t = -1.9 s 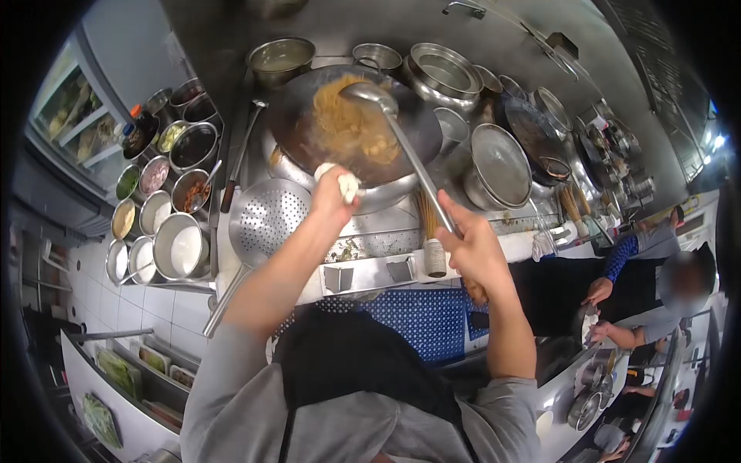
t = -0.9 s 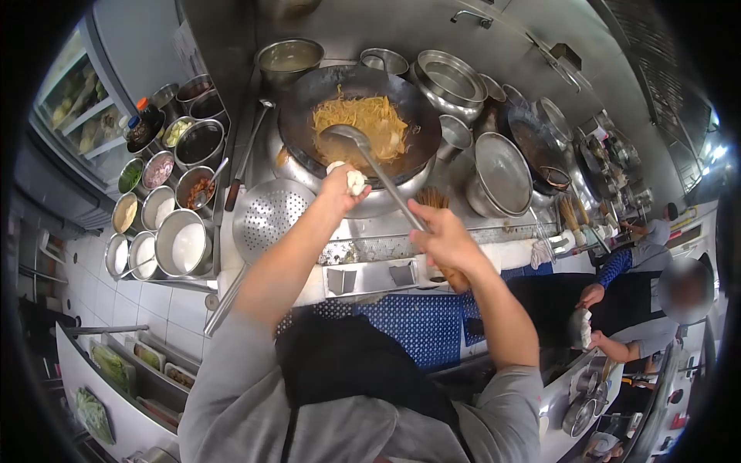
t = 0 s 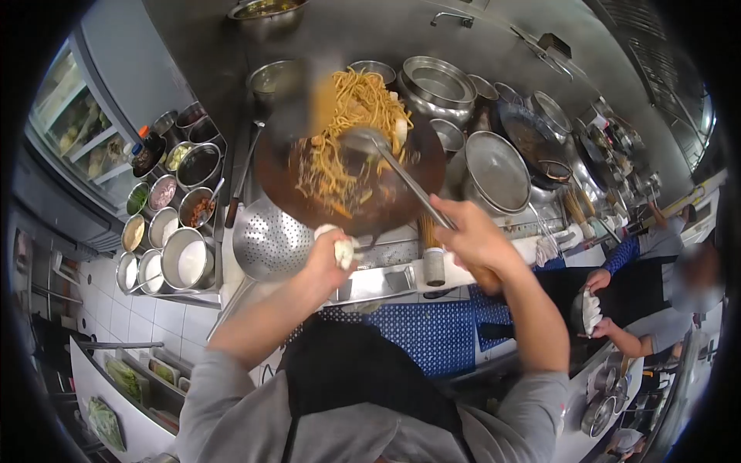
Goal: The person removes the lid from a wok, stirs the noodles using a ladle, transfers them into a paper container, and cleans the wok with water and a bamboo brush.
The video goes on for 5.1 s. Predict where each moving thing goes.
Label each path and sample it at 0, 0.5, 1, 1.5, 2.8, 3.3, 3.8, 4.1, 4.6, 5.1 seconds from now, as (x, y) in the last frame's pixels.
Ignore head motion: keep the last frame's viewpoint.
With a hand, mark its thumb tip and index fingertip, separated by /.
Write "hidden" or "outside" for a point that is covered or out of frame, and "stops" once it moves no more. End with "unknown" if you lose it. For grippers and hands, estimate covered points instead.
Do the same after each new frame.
large black wok: (350, 160) (347, 155) (353, 140) (350, 144) (355, 153) (357, 155) (348, 152) (342, 142) stops
steel ladle with wooden handle: (415, 185) (419, 183) (412, 186) (447, 185) (423, 209) (423, 205) (412, 206) (396, 192) (385, 170) (404, 209)
white folded cloth: (339, 248) (343, 211) (350, 191) (329, 207) (323, 230) (333, 239) (326, 242) (333, 210) (341, 195) (348, 197)
stir-fried noodles: (357, 133) (342, 136) (343, 138) (347, 149) (362, 167) (365, 171) (353, 164) (347, 155) (335, 146) (335, 145)
left hand: (344, 221)/(344, 216) (342, 197)/(342, 198) (348, 186)/(347, 184) (334, 193)/(335, 195) (330, 215)/(332, 216) (336, 224)/(337, 222) (332, 229)/(334, 228) (334, 202)/(335, 202) (344, 181)/(344, 183) (347, 180)/(348, 180)
right hand: (440, 231)/(435, 198) (456, 231)/(449, 202) (440, 220)/(431, 191) (462, 222)/(468, 203) (402, 297)/(403, 295) (407, 281)/(404, 283) (468, 285)/(438, 299) (420, 217)/(403, 218) (408, 224)/(410, 196) (451, 263)/(445, 231)

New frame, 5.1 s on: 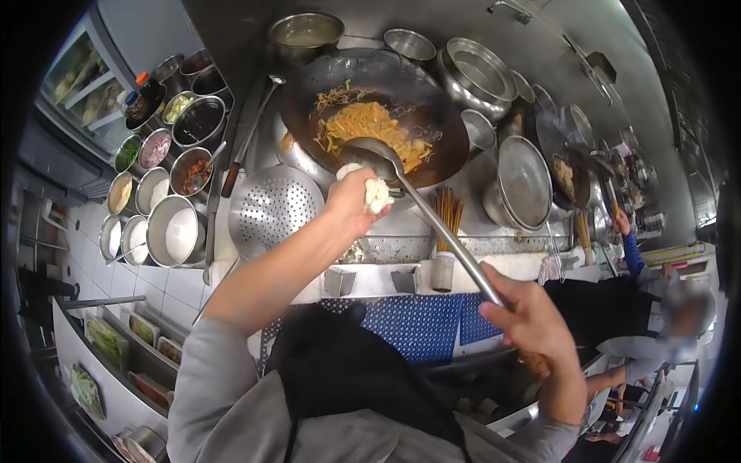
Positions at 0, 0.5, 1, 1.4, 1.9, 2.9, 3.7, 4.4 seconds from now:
large black wok: (376, 122) (386, 131) (390, 136) (420, 136) (393, 146) (390, 150) (431, 272) (470, 422)
steel ladle with wooden handle: (442, 229) (445, 213) (484, 211) (468, 230) (452, 231) (492, 260) (424, 435) outside
white folded cloth: (372, 191) (377, 196) (353, 209) (344, 216) (336, 237) (341, 249) (303, 330) (380, 412)
stir-fried noodles: (370, 131) (380, 134) (386, 142) (436, 149) (421, 141) (424, 162) (442, 347) (472, 450)
left hand: (375, 171)/(374, 170) (378, 186)/(379, 185) (360, 195)/(361, 195) (355, 214)/(354, 202) (348, 223)/(347, 221) (350, 243)/(348, 231) (315, 327)/(326, 319) (393, 413)/(396, 409)
right hand: (482, 305)/(481, 264) (471, 265)/(471, 236) (491, 269)/(497, 239) (473, 247)/(465, 246) (461, 287)/(448, 267) (516, 294)/(489, 282) outside/(408, 449) outside

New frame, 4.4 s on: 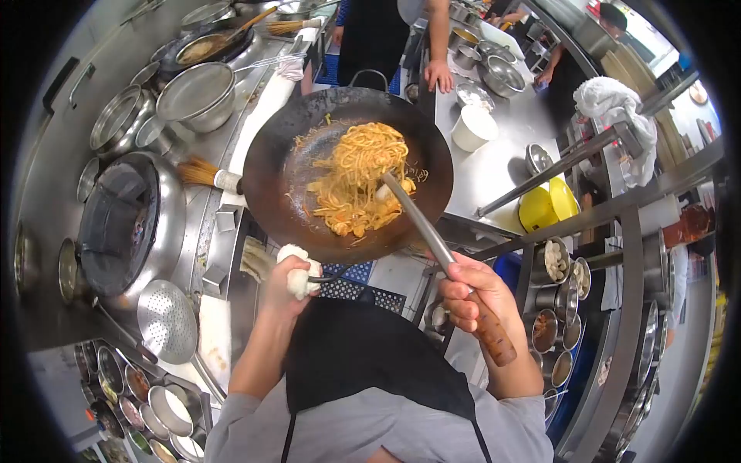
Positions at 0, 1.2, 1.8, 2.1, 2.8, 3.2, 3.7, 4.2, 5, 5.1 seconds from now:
large black wok: (347, 175) (378, 149) (383, 136) (364, 149) (337, 173) (344, 174) (358, 170) (348, 165) (299, 167) (299, 166)
steel ladle with wooden handle: (421, 222) (468, 183) (525, 132) (504, 147) (500, 195) (499, 194) (510, 199) (446, 210) (369, 203) (364, 225)
white folded cloth: (300, 274) (320, 222) (323, 204) (295, 224) (279, 245) (286, 242) (299, 232) (300, 239) (259, 259) (257, 259)
stir-fried noodles: (361, 177) (400, 144) (386, 153) (366, 168) (340, 198) (346, 198) (360, 195) (351, 190) (303, 200) (303, 197)
left hand: (302, 261)/(305, 256) (328, 212)/(332, 210) (331, 195)/(335, 194) (304, 211)/(309, 210) (284, 233)/(288, 230) (292, 230)/(294, 229) (305, 221)/(305, 221) (306, 228)/(308, 227) (264, 250)/(265, 242) (263, 250)/(264, 241)
right hand: (456, 266)/(435, 251) (500, 221)/(473, 205) (534, 147)/(531, 150) (508, 163)/(511, 171) (499, 228)/(506, 220) (492, 252)/(509, 227) (488, 243)/(504, 226) (442, 260)/(440, 252) (388, 262)/(396, 234) (388, 285)/(395, 256)

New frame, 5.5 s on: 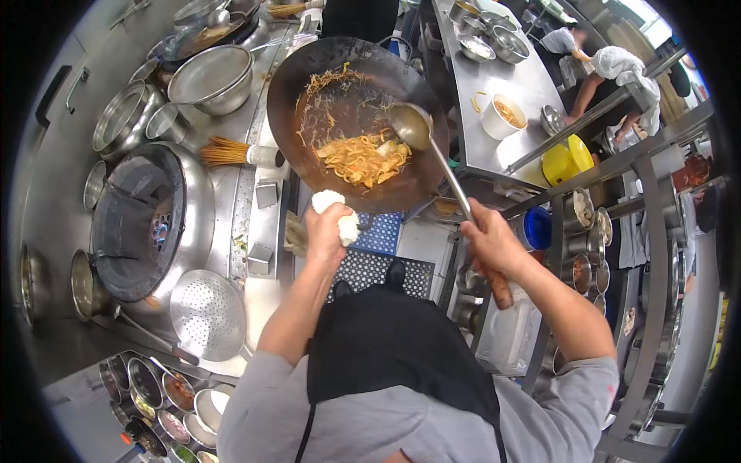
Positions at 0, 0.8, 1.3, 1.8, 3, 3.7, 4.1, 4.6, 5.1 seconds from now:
large black wok: (358, 125) (360, 143) (412, 117) (438, 108) (397, 111) (389, 105) (391, 117) (371, 135) (374, 117)
steel ladle with wooden handle: (453, 183) (382, 205) (494, 159) (565, 135) (531, 146) (484, 123) (457, 160) (455, 178) (397, 134)
white folded cloth: (340, 219) (319, 226) (357, 188) (380, 169) (352, 171) (360, 158) (357, 171) (341, 208) (332, 209)
stir-fried noodles: (364, 159) (322, 145) (436, 80) (541, 70) (514, 112) stops
left hand: (347, 208)/(342, 199) (324, 212)/(325, 212) (362, 174)/(367, 175) (385, 155)/(387, 156) (357, 159)/(357, 159) (364, 148)/(366, 150) (363, 161)/(364, 164) (345, 194)/(346, 193) (341, 197)/(338, 188)
right hand: (464, 225)/(462, 206) (419, 229)/(398, 229) (526, 198)/(497, 185) (574, 163)/(560, 154) (520, 180)/(528, 168) (474, 153)/(489, 139) (459, 215)/(472, 190) (462, 225)/(470, 199) (426, 205)/(428, 170)

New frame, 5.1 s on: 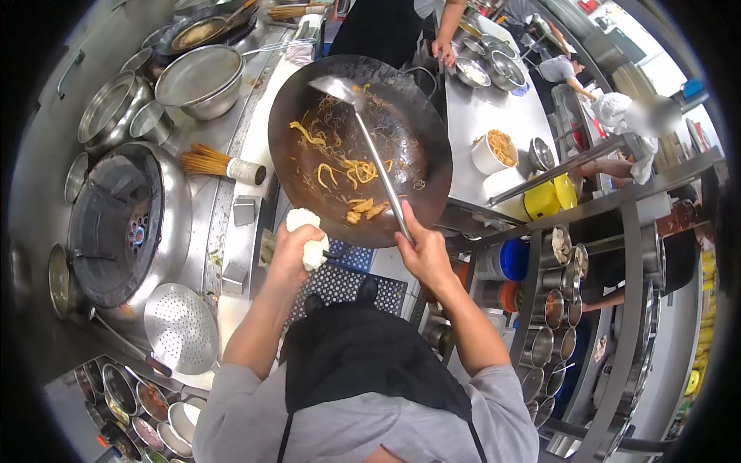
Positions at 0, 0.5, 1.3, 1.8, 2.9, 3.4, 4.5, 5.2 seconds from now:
large black wok: (360, 150) (366, 145) (373, 156) (373, 157) (366, 141) (366, 136) (355, 132) (368, 126)
steel ladle with wooden handle: (382, 169) (405, 179) (435, 237) (475, 143) (481, 137) (482, 160) (407, 223) (404, 179)
white folded cloth: (309, 243) (298, 238) (311, 243) (316, 240) (327, 213) (327, 203) (303, 224) (301, 218)
left hand: (318, 232)/(316, 222) (306, 228)/(308, 220) (317, 230)/(320, 230) (324, 230)/(322, 223) (332, 203)/(328, 197) (333, 196)/(331, 190) (310, 212)/(309, 205) (309, 206)/(307, 197)
right hand: (404, 244)/(410, 208) (422, 248)/(431, 213) (457, 304)/(464, 273) (466, 193)/(468, 183) (473, 168)/(478, 169) (473, 192)/(481, 184) (427, 278)/(434, 252) (433, 255)/(441, 225)

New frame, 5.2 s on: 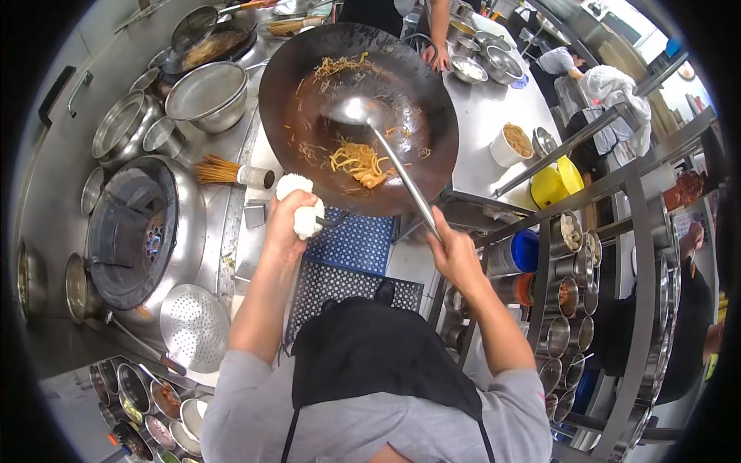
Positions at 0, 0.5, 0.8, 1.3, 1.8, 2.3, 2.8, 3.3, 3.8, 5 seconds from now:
large black wok: (359, 120) (356, 124) (357, 130) (350, 156) (362, 157) (378, 137) (384, 136) (375, 135) (379, 142) (114, 262)
steel ladle with wooden handle: (401, 169) (427, 218) (440, 209) (385, 208) (415, 215) (534, 172) (521, 170) (486, 189) (471, 196) (172, 230)
white folded cloth: (302, 210) (307, 209) (323, 212) (328, 229) (311, 229) (310, 214) (327, 205) (322, 192) (304, 201) (169, 305)
left hand: (309, 198)/(308, 190) (312, 191)/(315, 194) (327, 196)/(326, 192) (335, 218)/(328, 210) (315, 213)/(316, 216) (316, 199)/(318, 200) (331, 190)/(333, 193) (329, 176)/(329, 179) (306, 186)/(305, 188) (157, 298)/(158, 299)
right hand: (434, 241)/(440, 211) (458, 271)/(463, 241) (452, 251)/(450, 233) (427, 250)/(400, 245) (454, 249)/(427, 246) (524, 192)/(523, 194) (503, 195)/(511, 190) (464, 226)/(490, 213) (438, 236)/(449, 228) (233, 254)/(246, 255)

